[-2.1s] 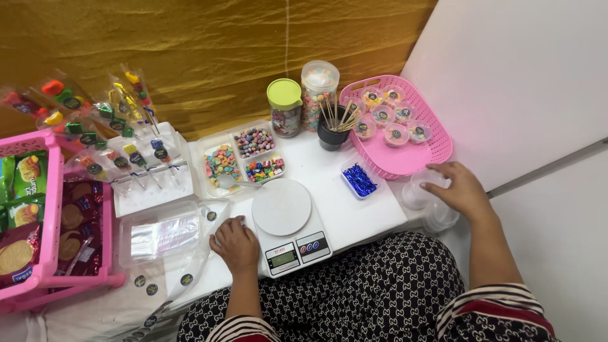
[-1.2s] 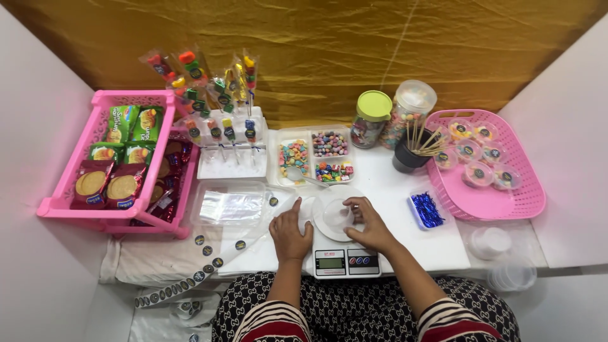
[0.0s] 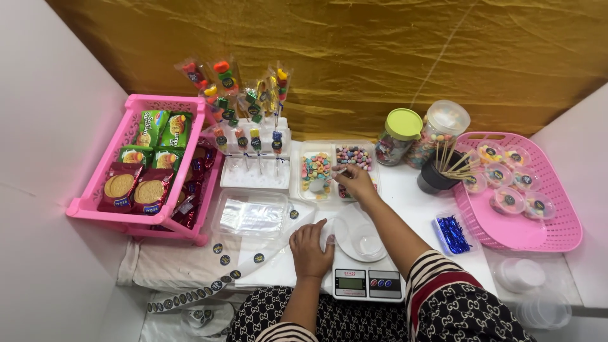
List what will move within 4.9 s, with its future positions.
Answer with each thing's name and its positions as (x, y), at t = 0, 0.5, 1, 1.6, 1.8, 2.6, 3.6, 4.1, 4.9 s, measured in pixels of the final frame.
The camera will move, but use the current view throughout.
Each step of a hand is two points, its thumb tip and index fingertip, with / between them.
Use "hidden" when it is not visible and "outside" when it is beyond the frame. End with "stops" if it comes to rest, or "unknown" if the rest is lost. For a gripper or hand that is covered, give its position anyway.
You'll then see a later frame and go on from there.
metal spoon: (329, 179) (331, 155) (325, 173) (338, 184) (355, 203) (346, 206) (355, 198) (331, 182) (331, 180)
left hand: (331, 236)/(324, 222) (330, 235)/(321, 217) (328, 233)/(323, 215) (326, 233)/(324, 218) (325, 233)/(323, 218) (343, 245)/(321, 215) (340, 242)/(323, 216) stops
right hand: (334, 175)/(333, 167) (334, 156)/(326, 150) (333, 178)/(325, 172) (345, 189)/(338, 183) (358, 210)/(353, 203) (357, 216)/(350, 209) (359, 201)/(353, 192) (333, 185)/(327, 182) (335, 183)/(328, 181)

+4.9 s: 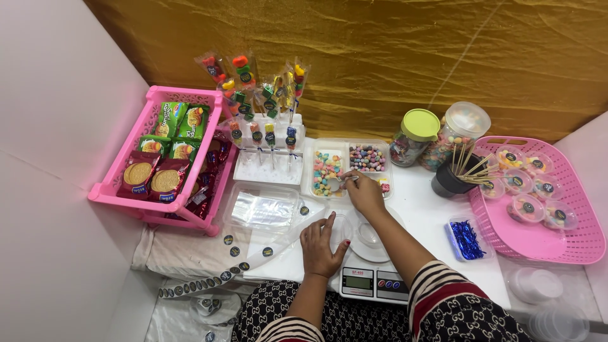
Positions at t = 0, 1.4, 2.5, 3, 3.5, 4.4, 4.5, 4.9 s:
metal spoon: (344, 179) (349, 181) (389, 219) (352, 186) (347, 185) (368, 188) (383, 195) (391, 221)
right hand: (347, 182)/(340, 180) (354, 179)/(347, 178) (392, 215)/(385, 215) (353, 185)/(347, 180) (351, 182)/(345, 181) (387, 181)/(378, 179) (399, 187)/(390, 186) (397, 219)/(392, 218)

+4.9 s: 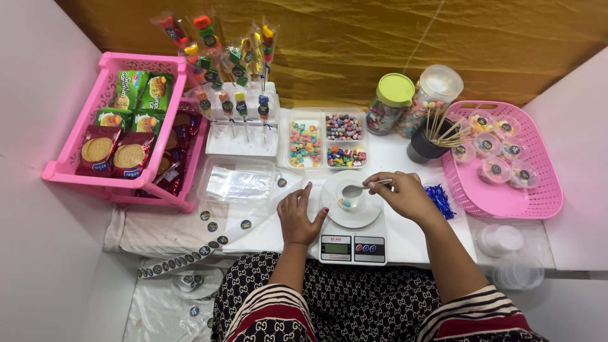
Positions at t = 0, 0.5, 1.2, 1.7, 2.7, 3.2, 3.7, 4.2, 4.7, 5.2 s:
metal spoon: (366, 187) (359, 191) (363, 197) (346, 166) (320, 150) (334, 149) (362, 184) (359, 199) (354, 202) (360, 198)
right hand: (372, 185)/(366, 184) (362, 191)/(357, 189) (363, 197)/(360, 198) (347, 165)/(345, 161) (329, 145)/(322, 145) (345, 141)/(339, 142) (369, 185)/(364, 178) (361, 201)/(358, 198) (359, 207)/(354, 204) (364, 204)/(361, 200)

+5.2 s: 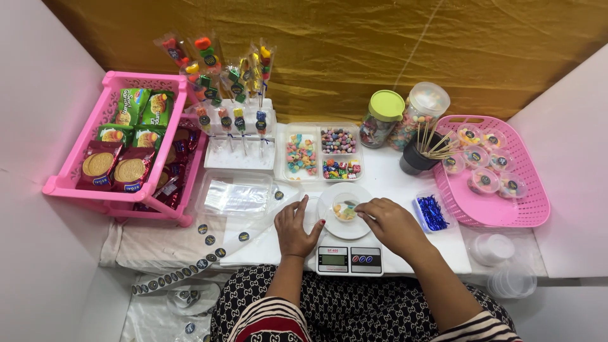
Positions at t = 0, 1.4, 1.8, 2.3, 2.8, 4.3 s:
metal spoon: (355, 209) (358, 214) (354, 216) (355, 205) (357, 212) (336, 173)
right hand: (360, 214)/(356, 211) (368, 224)/(363, 221) (363, 224)/(358, 221) (362, 212)/(358, 209) (362, 213)/(357, 210) (338, 173)/(333, 169)

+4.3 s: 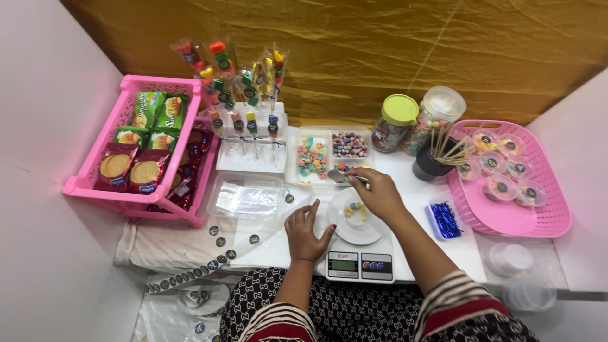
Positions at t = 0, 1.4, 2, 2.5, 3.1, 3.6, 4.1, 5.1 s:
metal spoon: (348, 178) (332, 167) (377, 193) (369, 204) (370, 205) (370, 209) (369, 210) (321, 168)
right hand: (350, 178)/(346, 173) (340, 163)/(336, 162) (391, 184)/(386, 185) (370, 204)/(367, 200) (371, 211)/(368, 206) (374, 214)/(371, 208) (373, 213)/(371, 210) (319, 164)/(318, 162)

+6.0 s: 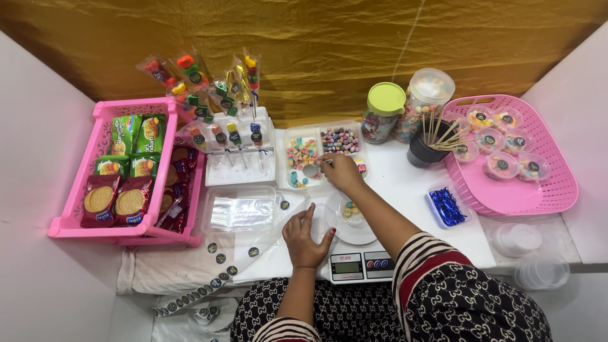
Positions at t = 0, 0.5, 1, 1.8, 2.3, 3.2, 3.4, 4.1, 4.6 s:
metal spoon: (321, 165) (319, 171) (330, 170) (378, 217) (374, 228) (373, 233) (375, 224) (374, 236) (371, 236)
right hand: (320, 163)/(317, 162) (322, 163)/(317, 165) (340, 162)/(335, 164) (383, 217)/(379, 213) (380, 236)/(375, 228) (378, 240)/(372, 235) (380, 235)/(374, 228) (374, 242)/(369, 234) (376, 243)/(369, 236)

